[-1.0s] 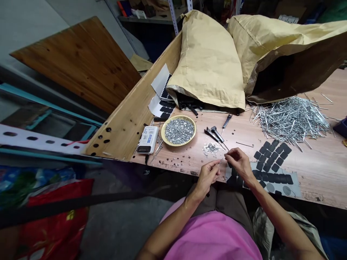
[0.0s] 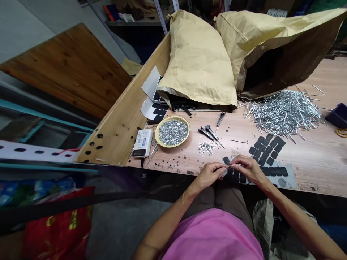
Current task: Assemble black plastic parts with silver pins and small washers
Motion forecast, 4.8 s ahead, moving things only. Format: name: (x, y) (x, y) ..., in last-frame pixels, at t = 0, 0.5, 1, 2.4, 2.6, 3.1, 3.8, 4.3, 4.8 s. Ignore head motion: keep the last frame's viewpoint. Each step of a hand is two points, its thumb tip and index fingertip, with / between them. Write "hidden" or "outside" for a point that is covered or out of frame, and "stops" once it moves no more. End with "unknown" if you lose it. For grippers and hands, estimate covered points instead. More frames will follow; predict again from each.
black plastic part with silver pin: (221, 170) (225, 166) (230, 160) (278, 145) (283, 146) (282, 144) (268, 164) (316, 227) (284, 144)
black plastic part with silver pin: (212, 133) (212, 133) (212, 133) (220, 132) (229, 136) (232, 147) (233, 156) (217, 164) (212, 164)
left hand: (229, 169)/(231, 168) (229, 167)/(234, 165) (233, 154)/(234, 155) (225, 136)/(228, 138) (234, 139)/(239, 141) (236, 145)/(239, 146) (237, 153)/(240, 155) (224, 163)/(227, 161) (219, 163)/(221, 162)
right hand: (231, 165)/(228, 167) (232, 160)/(234, 168) (238, 157)/(236, 164) (273, 145)/(270, 145) (279, 145)/(275, 144) (276, 148)/(273, 151) (265, 164)/(264, 168) (315, 225)/(309, 228) (278, 144)/(276, 146)

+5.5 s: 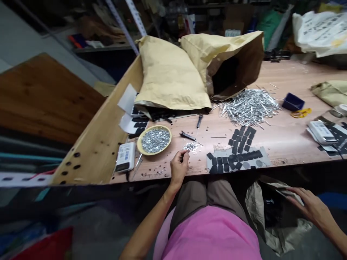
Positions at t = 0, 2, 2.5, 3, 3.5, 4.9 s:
black plastic part with silver pin: (182, 156) (198, 160) (203, 161) (205, 160) (207, 157) (213, 148)
left hand: (187, 153)/(189, 152) (202, 156)/(205, 152) (206, 160)/(211, 157) (208, 160)/(213, 158) (207, 159)/(213, 154) (216, 145)/(219, 145)
right hand: (287, 194)/(283, 188) (206, 152)/(205, 152) (209, 155)/(208, 156) (211, 155)/(211, 156) (212, 152)/(213, 155) (226, 141)/(227, 149)

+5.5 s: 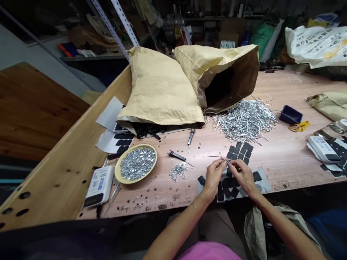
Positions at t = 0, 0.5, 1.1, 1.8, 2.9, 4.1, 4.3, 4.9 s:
black plastic part with silver pin: (228, 163) (250, 147) (242, 162) (248, 152) hidden hidden hidden hidden
black plastic part with silver pin: (191, 136) (191, 136) (189, 136) (197, 160) (180, 215) (188, 184) (193, 186) (195, 187)
left hand: (228, 161)/(227, 158) (215, 160)/(212, 154) (192, 141)/(190, 140) (192, 147)/(198, 150) (188, 190)/(193, 186) (190, 182)/(198, 173) (194, 186)/(202, 179) (198, 187)/(206, 180)
right hand: (229, 163)/(228, 165) (246, 151)/(245, 154) (242, 166)/(241, 168) (242, 158)/(242, 162) (199, 176)/(197, 175) (193, 175)/(195, 174) (198, 180)/(199, 178) (203, 182)/(201, 183)

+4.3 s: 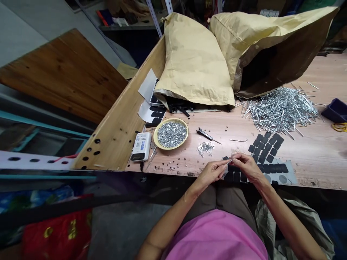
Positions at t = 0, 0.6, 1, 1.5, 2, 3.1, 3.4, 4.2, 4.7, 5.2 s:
black plastic part with silver pin: (223, 164) (228, 165) (231, 163) (233, 166) (237, 166) (247, 170) (248, 169) (249, 170) (249, 168) (252, 172)
left hand: (229, 164)/(232, 160) (233, 165)/(236, 162) (236, 164)/(238, 161) (233, 166)/(239, 164) (237, 168)/(242, 166) (249, 170)/(250, 168) (246, 170)/(250, 168) (246, 172)/(249, 168) (244, 169)/(248, 164) (254, 171)/(254, 170)
right hand: (231, 160)/(230, 159) (238, 162)/(234, 163) (239, 160)/(235, 161) (240, 162)/(237, 164) (242, 161)/(245, 169) (252, 166)/(249, 166) (255, 166)/(249, 166) (254, 164)/(255, 170) (254, 163)/(253, 168) (258, 168)/(252, 168)

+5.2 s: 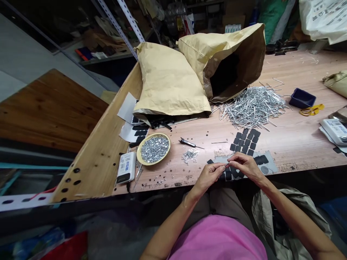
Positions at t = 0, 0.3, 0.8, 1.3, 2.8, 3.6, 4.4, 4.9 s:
black plastic part with silver pin: (223, 167) (223, 164) (230, 157) (257, 136) (260, 135) (250, 147) hidden hidden
black plastic part with silver pin: (188, 142) (188, 142) (188, 142) (188, 142) (188, 142) (187, 144) (188, 143) (183, 175)
left hand: (227, 166)/(231, 165) (226, 163)/(229, 161) (232, 154)/(233, 152) unknown
right hand: (229, 162)/(227, 164) (228, 158)/(233, 162) (229, 160)/(224, 161) (254, 133)/(253, 137) (252, 141)/(252, 147) (249, 150)/(250, 154) (229, 158)/(225, 157) (199, 147)/(200, 149)

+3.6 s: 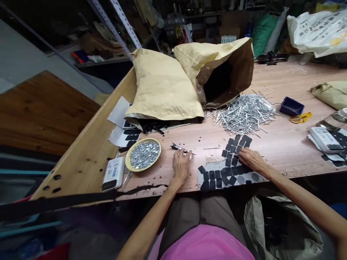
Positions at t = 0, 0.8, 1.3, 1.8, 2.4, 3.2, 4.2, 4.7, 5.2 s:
black plastic part with silver pin: (179, 149) (176, 148) (167, 182) (171, 169) (176, 170) (179, 168) (186, 169) (188, 173) (193, 174)
left hand: (187, 157)/(192, 152) (182, 146)/(186, 146) (176, 161)/(178, 165) (179, 160)/(187, 160) (185, 165)/(193, 162) (187, 164)/(196, 164) (194, 165)/(202, 162) (196, 170)/(203, 170) (202, 172)/(206, 174)
right hand: (241, 156)/(242, 160) (219, 164)/(215, 163) (191, 152)/(192, 154) (183, 156)/(187, 155) (189, 162)/(187, 161) (193, 164)/(187, 164) (199, 164)/(196, 165) (199, 166)/(199, 168) (202, 171)/(203, 173)

